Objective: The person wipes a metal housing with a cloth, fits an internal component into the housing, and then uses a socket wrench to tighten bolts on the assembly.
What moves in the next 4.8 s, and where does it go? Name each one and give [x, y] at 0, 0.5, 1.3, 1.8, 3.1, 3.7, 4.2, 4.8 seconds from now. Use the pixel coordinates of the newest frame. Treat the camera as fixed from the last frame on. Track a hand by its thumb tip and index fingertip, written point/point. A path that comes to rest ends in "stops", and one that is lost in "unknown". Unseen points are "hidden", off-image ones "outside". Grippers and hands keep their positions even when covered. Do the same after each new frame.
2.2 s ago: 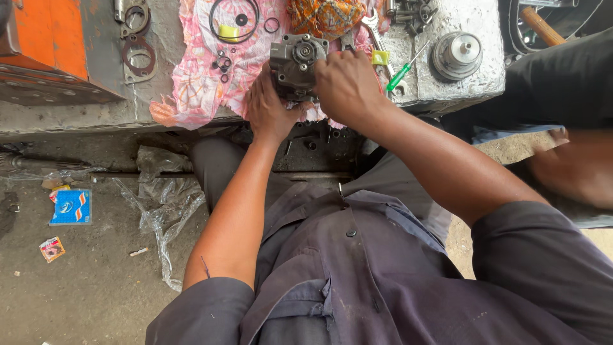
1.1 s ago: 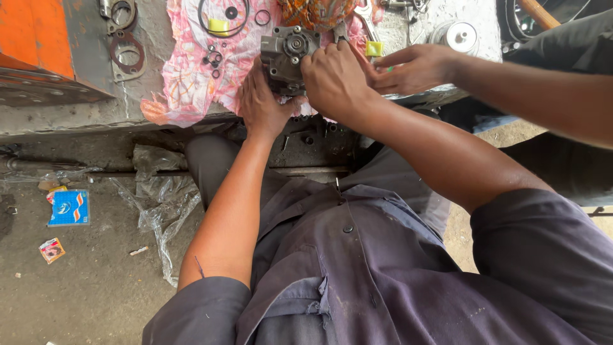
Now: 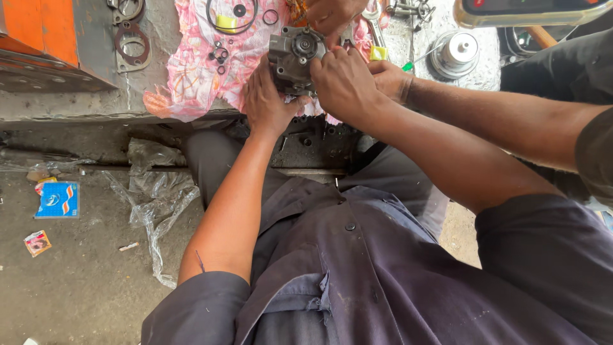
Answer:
left hand: [309, 101]/[263, 53] [310, 101]/[263, 54] [314, 99]/[266, 55] [314, 102]/[270, 55] [307, 67]/[270, 27] [314, 76]/[269, 26] stops
right hand: [316, 78]/[325, 74] [316, 79]/[325, 75] outside outside [291, 22]/[294, 19] [290, 18]/[298, 17] [287, 19]/[294, 17] outside

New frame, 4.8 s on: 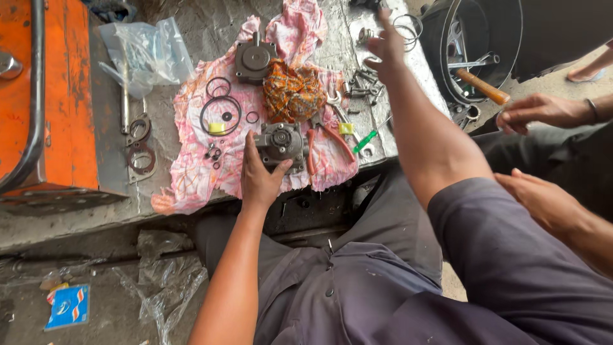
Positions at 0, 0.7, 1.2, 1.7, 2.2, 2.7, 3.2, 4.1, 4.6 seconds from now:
right hand: [381, 19]/[378, 33] [267, 120]/[268, 117] [260, 117]/[263, 114] [255, 116]/[266, 116] [261, 119]/[264, 115] [261, 123]/[269, 119] [263, 118]/[266, 115] [258, 122]/[265, 118] [266, 122]/[265, 117]

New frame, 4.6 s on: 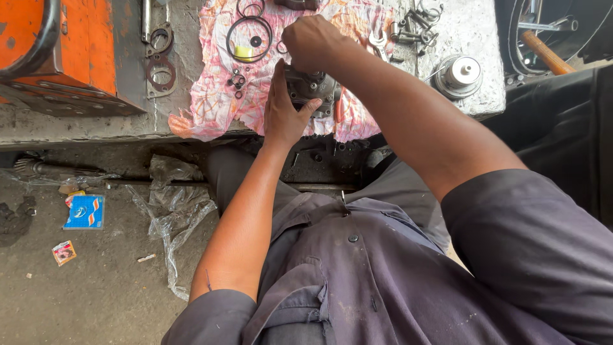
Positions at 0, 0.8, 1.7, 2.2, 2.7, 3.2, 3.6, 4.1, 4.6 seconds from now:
right hand: [302, 57]/[301, 50] [296, 51]/[304, 52] [295, 54]/[300, 53] [296, 54]/[301, 53] [298, 57]/[301, 54] [298, 57]/[297, 52] [294, 53]/[299, 50] [295, 60]/[295, 55] [306, 37]/[311, 34]

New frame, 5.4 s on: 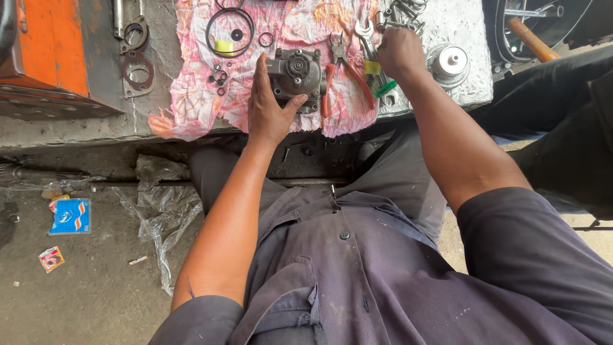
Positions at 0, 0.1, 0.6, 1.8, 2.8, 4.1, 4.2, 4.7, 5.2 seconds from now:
grey metal housing: [296, 79] [294, 79] [279, 89] [275, 80] [272, 78] stops
left hand: [305, 98]/[259, 55] [305, 97]/[259, 54] [299, 99]/[258, 55] [290, 95]/[256, 54] [286, 93]/[256, 56] [277, 88]/[257, 56] [281, 91]/[256, 57] [285, 91]/[257, 57] [286, 93]/[256, 56]
right hand: [384, 47]/[385, 43] [374, 41]/[379, 37] [275, 86]/[266, 74] [275, 95]/[279, 84] [273, 96]/[278, 87] [272, 96]/[276, 86] [274, 97]/[271, 83] [273, 98]/[276, 85] [274, 95]/[277, 86]

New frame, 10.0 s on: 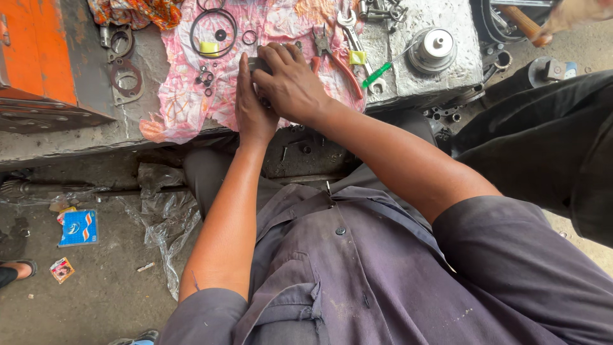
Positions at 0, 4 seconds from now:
grey metal housing: [259, 69] [297, 136]
left hand: [276, 85]/[241, 54] [301, 84]/[303, 75]
right hand: [263, 88]/[261, 76] [284, 48]/[279, 38]

